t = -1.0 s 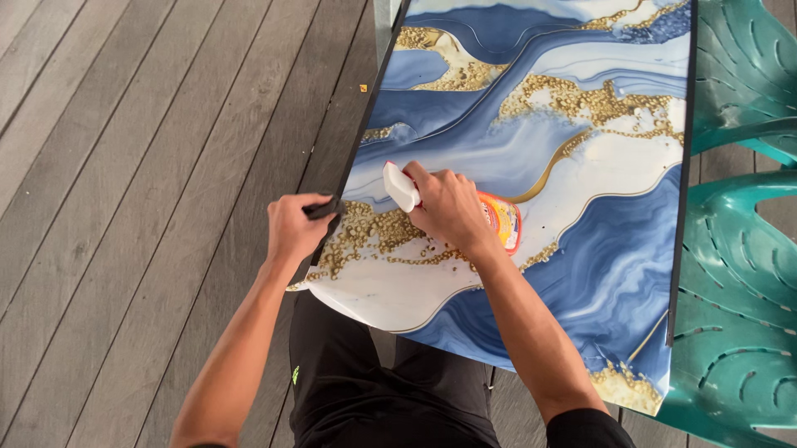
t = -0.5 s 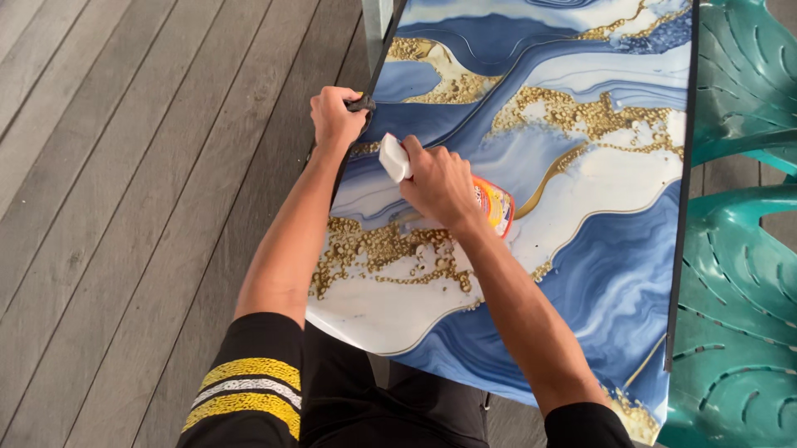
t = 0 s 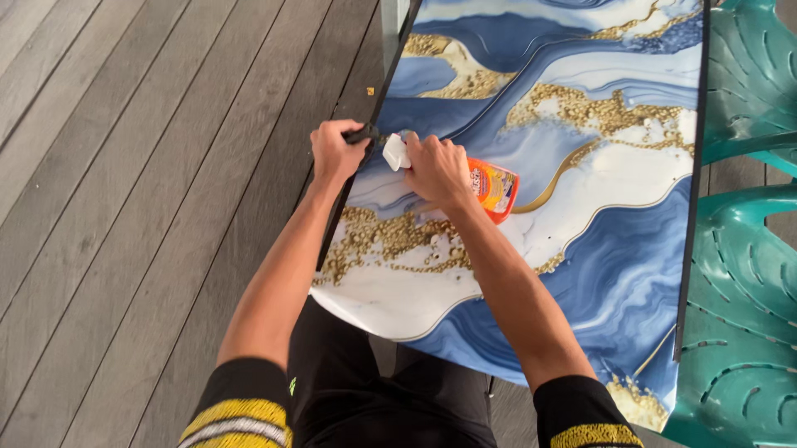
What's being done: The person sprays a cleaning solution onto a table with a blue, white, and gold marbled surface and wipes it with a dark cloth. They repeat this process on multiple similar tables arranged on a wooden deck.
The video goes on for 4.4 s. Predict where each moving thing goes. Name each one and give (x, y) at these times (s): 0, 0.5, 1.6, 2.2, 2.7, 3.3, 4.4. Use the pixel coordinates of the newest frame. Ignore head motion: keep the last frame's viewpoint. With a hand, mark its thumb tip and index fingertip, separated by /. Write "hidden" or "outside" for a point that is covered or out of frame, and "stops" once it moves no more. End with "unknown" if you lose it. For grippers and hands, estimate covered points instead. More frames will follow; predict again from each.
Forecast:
dark cloth: (360, 134) (323, 212) hidden hidden hidden hidden hidden
left hand: (376, 127)/(367, 111) (338, 210)/(334, 192) unknown
right hand: (405, 158)/(408, 136) (396, 168)/(397, 149) unknown

